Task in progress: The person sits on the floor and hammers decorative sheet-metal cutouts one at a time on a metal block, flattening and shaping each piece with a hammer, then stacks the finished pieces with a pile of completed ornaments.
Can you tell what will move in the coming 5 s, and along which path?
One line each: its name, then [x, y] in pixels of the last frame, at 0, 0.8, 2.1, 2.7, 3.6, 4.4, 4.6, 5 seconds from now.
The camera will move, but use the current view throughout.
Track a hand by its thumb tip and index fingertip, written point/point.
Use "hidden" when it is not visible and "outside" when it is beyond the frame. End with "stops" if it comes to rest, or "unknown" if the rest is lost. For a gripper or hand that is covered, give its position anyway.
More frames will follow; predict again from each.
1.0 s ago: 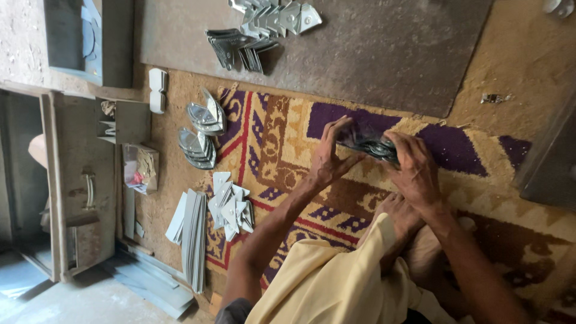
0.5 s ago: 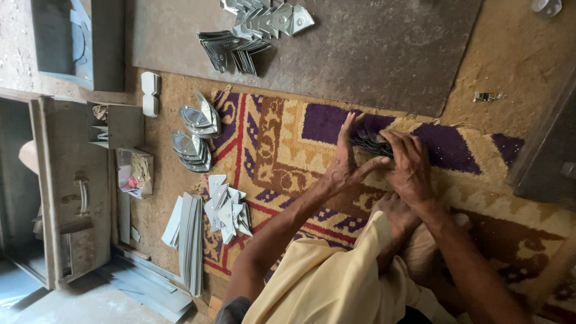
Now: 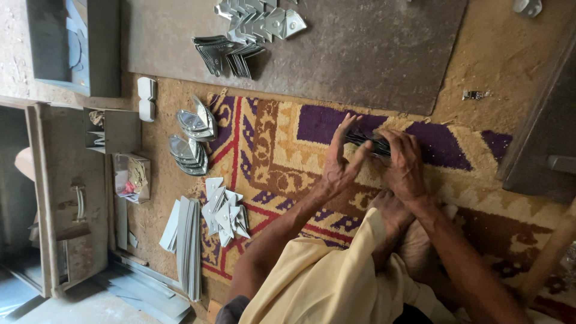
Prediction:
stack of shiny sheet-metal cutouts: [369, 142] [359, 163] [398, 137] [387, 137] [385, 152] [387, 146] [394, 152] [382, 156]
left hand: [369, 148]/[353, 116] [347, 138]/[346, 112] [405, 165]/[387, 124] [382, 130]/[377, 144] [393, 172]/[376, 127] [389, 177]/[376, 121] [395, 177]/[378, 122] [383, 178]/[369, 130]
right hand: [366, 155]/[381, 130] [377, 166]/[368, 150] [428, 151]/[426, 144] [430, 144]/[452, 128] [390, 175]/[413, 136] [384, 171]/[407, 134] [390, 170]/[412, 135] [393, 171]/[400, 146]

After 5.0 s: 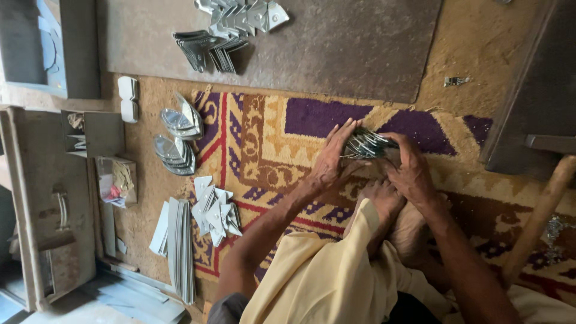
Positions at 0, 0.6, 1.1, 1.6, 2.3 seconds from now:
stack of shiny sheet-metal cutouts: [369, 145] [379, 138] [380, 137] [376, 138] [374, 137]
left hand: [371, 167]/[355, 120] [383, 160]/[363, 108] [391, 156]/[369, 106] [387, 157]/[371, 115] [383, 155]/[369, 111]
right hand: [380, 159]/[385, 134] [386, 155]/[394, 125] [387, 161]/[400, 128] [383, 161]/[399, 128] [380, 168]/[393, 132]

